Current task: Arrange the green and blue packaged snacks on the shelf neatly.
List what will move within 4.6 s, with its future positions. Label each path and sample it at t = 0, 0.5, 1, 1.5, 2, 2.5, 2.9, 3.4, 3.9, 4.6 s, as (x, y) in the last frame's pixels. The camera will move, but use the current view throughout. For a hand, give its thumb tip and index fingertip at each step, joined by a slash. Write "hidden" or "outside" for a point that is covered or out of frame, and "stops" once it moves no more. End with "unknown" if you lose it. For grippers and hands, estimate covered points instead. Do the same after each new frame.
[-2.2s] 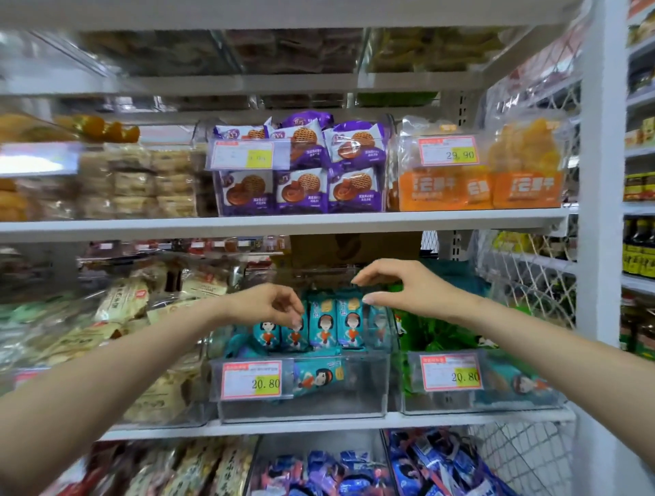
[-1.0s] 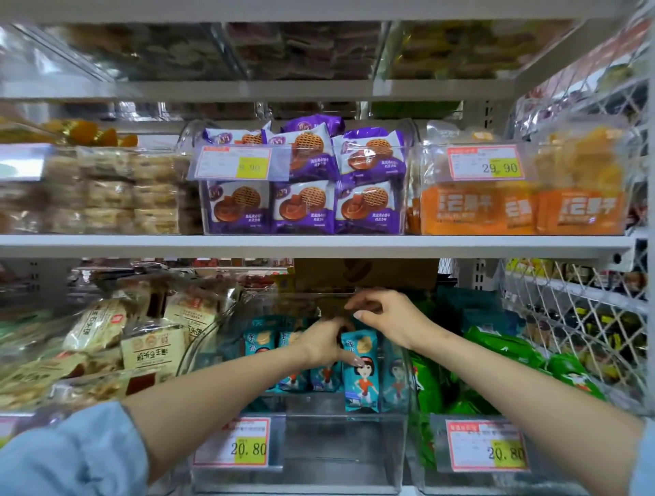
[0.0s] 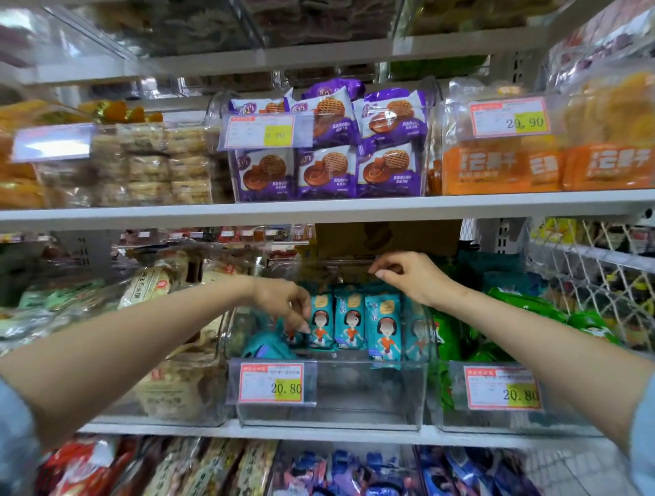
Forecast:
teal snack pack with cartoon girl: (268, 350) (276, 366) (301, 364) (311, 363) (341, 345) (347, 335) (349, 335) (349, 340) (342, 344) (340, 345)
left hand: (310, 329)/(309, 318) (282, 360)/(277, 347) (311, 344)/(308, 332) (320, 338)/(315, 328) (336, 322)/(326, 312) (337, 327)/(331, 309) (358, 311)/(346, 292) (377, 320)/(368, 288) (353, 326)/(346, 311) (431, 279)/(423, 270)
right hand: (376, 271)/(368, 272) (376, 272)/(370, 277) (377, 272)/(369, 278) (376, 272)/(369, 278) (377, 270)/(368, 276) (377, 271)/(369, 277) (375, 274)/(369, 278) (429, 271)/(421, 274) (445, 271)/(439, 275) (515, 273)/(502, 269)

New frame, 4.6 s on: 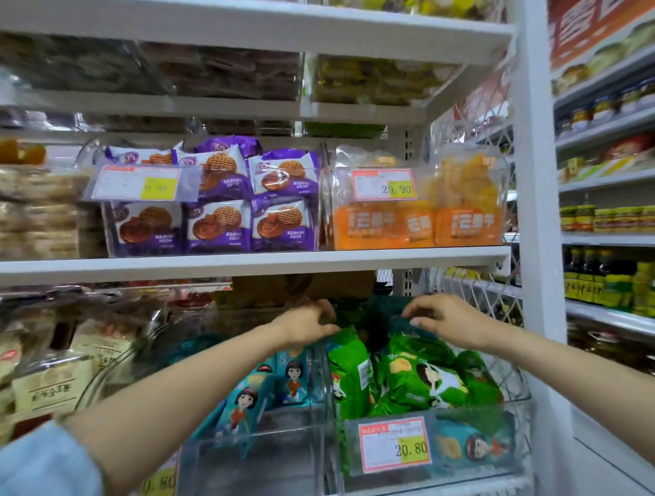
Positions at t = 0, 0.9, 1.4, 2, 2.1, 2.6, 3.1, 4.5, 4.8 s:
teal snack pack with cartoon girl: hidden (409, 324) (407, 330) (384, 315) (364, 311) (267, 364) (283, 408) stops
teal snack pack with cartoon girl: hidden hidden hidden hidden hidden (395, 308) (393, 307) (277, 351) (277, 351)
left hand: (340, 326)/(334, 316) (386, 328)/(383, 316) (384, 324)/(381, 332) (381, 334)/(371, 293) (356, 331)/(346, 294) (256, 384)/(268, 341) (298, 339)/(296, 318) (286, 338)/(288, 315) (352, 400)/(385, 343)
right hand: (411, 318)/(401, 314) (430, 321)/(402, 302) (424, 332)/(420, 316) (401, 329)/(398, 301) (402, 317)/(399, 300) (394, 314)/(392, 298) (397, 326)/(395, 300) (391, 361)/(373, 322) (414, 356)/(395, 321)

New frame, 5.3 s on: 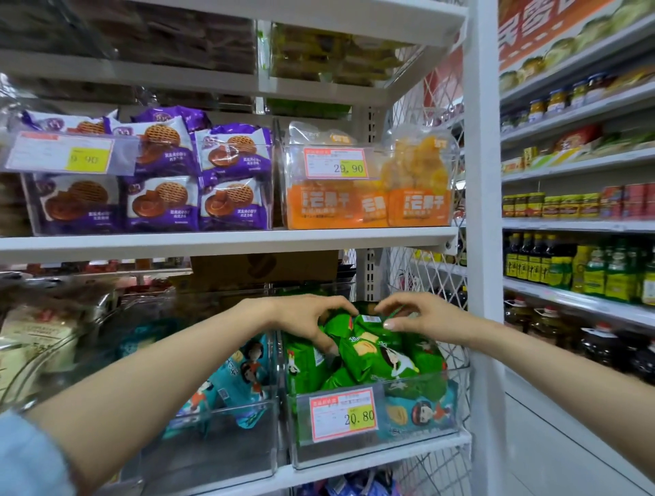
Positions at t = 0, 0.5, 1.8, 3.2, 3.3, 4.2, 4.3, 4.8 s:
green snack pack: (338, 327) (338, 325) (301, 291) hidden hidden hidden hidden hidden
green snack pack: (375, 324) (375, 324) hidden (381, 306) (388, 318) (385, 324) (384, 323) hidden
green snack pack: (306, 365) (306, 365) (306, 365) (306, 365) (306, 365) (310, 350) (315, 336) (311, 304)
left hand: (340, 351)/(360, 313) (345, 328)/(356, 311) (293, 292)/(295, 262) (364, 292)/(366, 287) (368, 309)/(369, 291) (315, 349)/(333, 316) (314, 332)/(329, 299) (310, 306)/(320, 257)
right hand: (382, 325)/(372, 310) (390, 326)/(379, 303) (365, 331)/(351, 336) (402, 314)/(393, 286) (395, 323)/(385, 285) (389, 334)/(377, 301) (390, 332)/(378, 298) (326, 336)/(332, 279)

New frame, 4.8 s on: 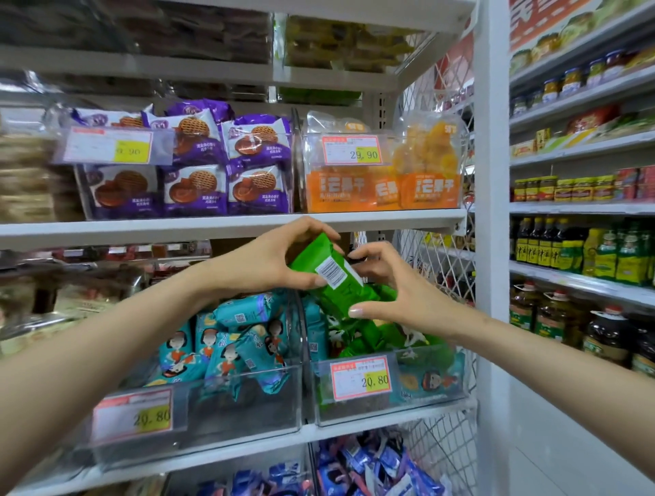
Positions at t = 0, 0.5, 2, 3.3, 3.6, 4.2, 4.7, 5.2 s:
green snack pack: (334, 276) (414, 291) (389, 286) (406, 295) (381, 292) (342, 304) (345, 305) (382, 301)
teal snack pack with cartoon girl: (315, 329) (317, 340) (242, 362) (269, 376) stops
teal snack pack with cartoon girl: hidden hidden (312, 327) (326, 293) (291, 282) (209, 371) (228, 392) (228, 392)
left hand: (330, 281)/(338, 237) (330, 325)/(335, 299) (239, 355)/(251, 324) (323, 288)/(328, 266) (278, 286)/(279, 256) (226, 355)/(234, 327) (349, 321)/(349, 285) (350, 306)/(357, 292)
right hand: (345, 308)/(349, 257) (420, 304)/(430, 272) (390, 296)/(398, 264) (409, 311)/(412, 279) (381, 296)/(381, 271) (348, 300)/(354, 270) (357, 312)/(358, 279) (393, 335)/(390, 317)

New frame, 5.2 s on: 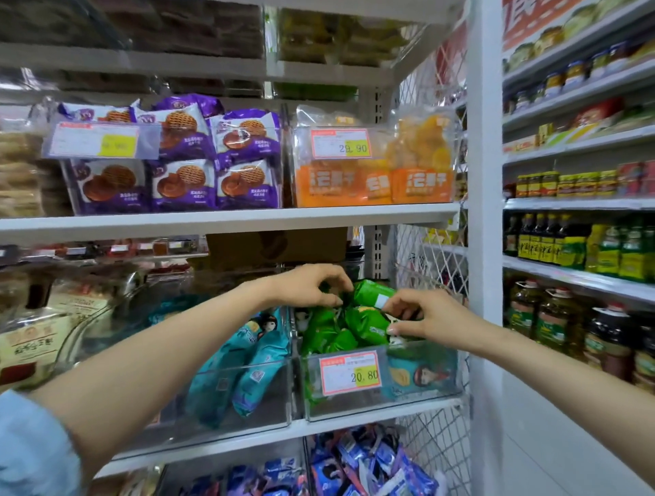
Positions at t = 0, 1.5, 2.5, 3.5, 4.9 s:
green snack pack: (372, 325) (380, 300) (392, 302) (378, 273) hidden
teal snack pack with cartoon girl: hidden hidden hidden (388, 297) (436, 288)
green snack pack: hidden (429, 337) (429, 337) (425, 336) (387, 299)
left hand: (342, 301)/(350, 287) (354, 304)/(355, 266) (373, 298)/(367, 277) (368, 271)/(363, 248) (401, 310)/(408, 279)
right hand: (385, 331)/(382, 312) (394, 301)/(386, 279) (430, 312)/(409, 288) (441, 308)/(424, 301) (438, 306)/(447, 266)

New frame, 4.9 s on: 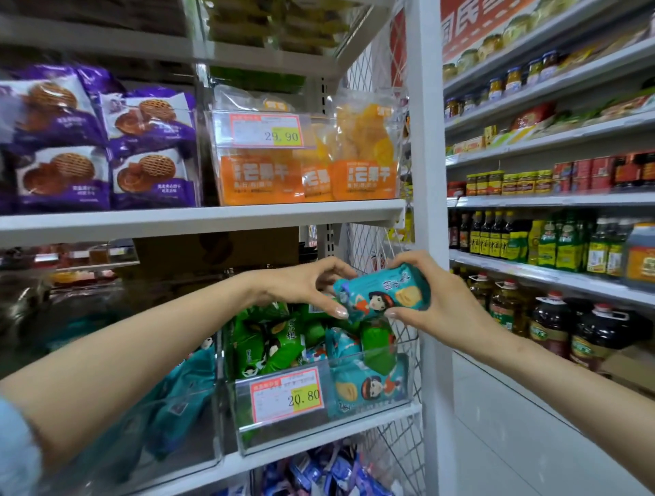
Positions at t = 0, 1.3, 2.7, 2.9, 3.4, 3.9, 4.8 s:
teal snack pack with cartoon girl: (382, 292) (413, 297) (149, 316) (138, 331) (151, 328) stops
teal snack pack with cartoon girl: (343, 346) (353, 342) (39, 343) (57, 363) hidden hidden hidden
green snack pack: (378, 346) (378, 346) (378, 346) (378, 346) (361, 338) (347, 333) hidden
left hand: (346, 318)/(355, 282) (353, 353)/(358, 328) (30, 347)/(1, 314) (63, 380)/(32, 337) (153, 327)/(156, 296) (347, 342)/(347, 321) (343, 312)/(351, 293)
right hand: (384, 312)/(391, 268) (417, 315)/(431, 271) (162, 319)/(176, 278) (148, 340)/(160, 301) (219, 317)/(212, 269) (389, 320)/(374, 281) (380, 326)/(369, 290)

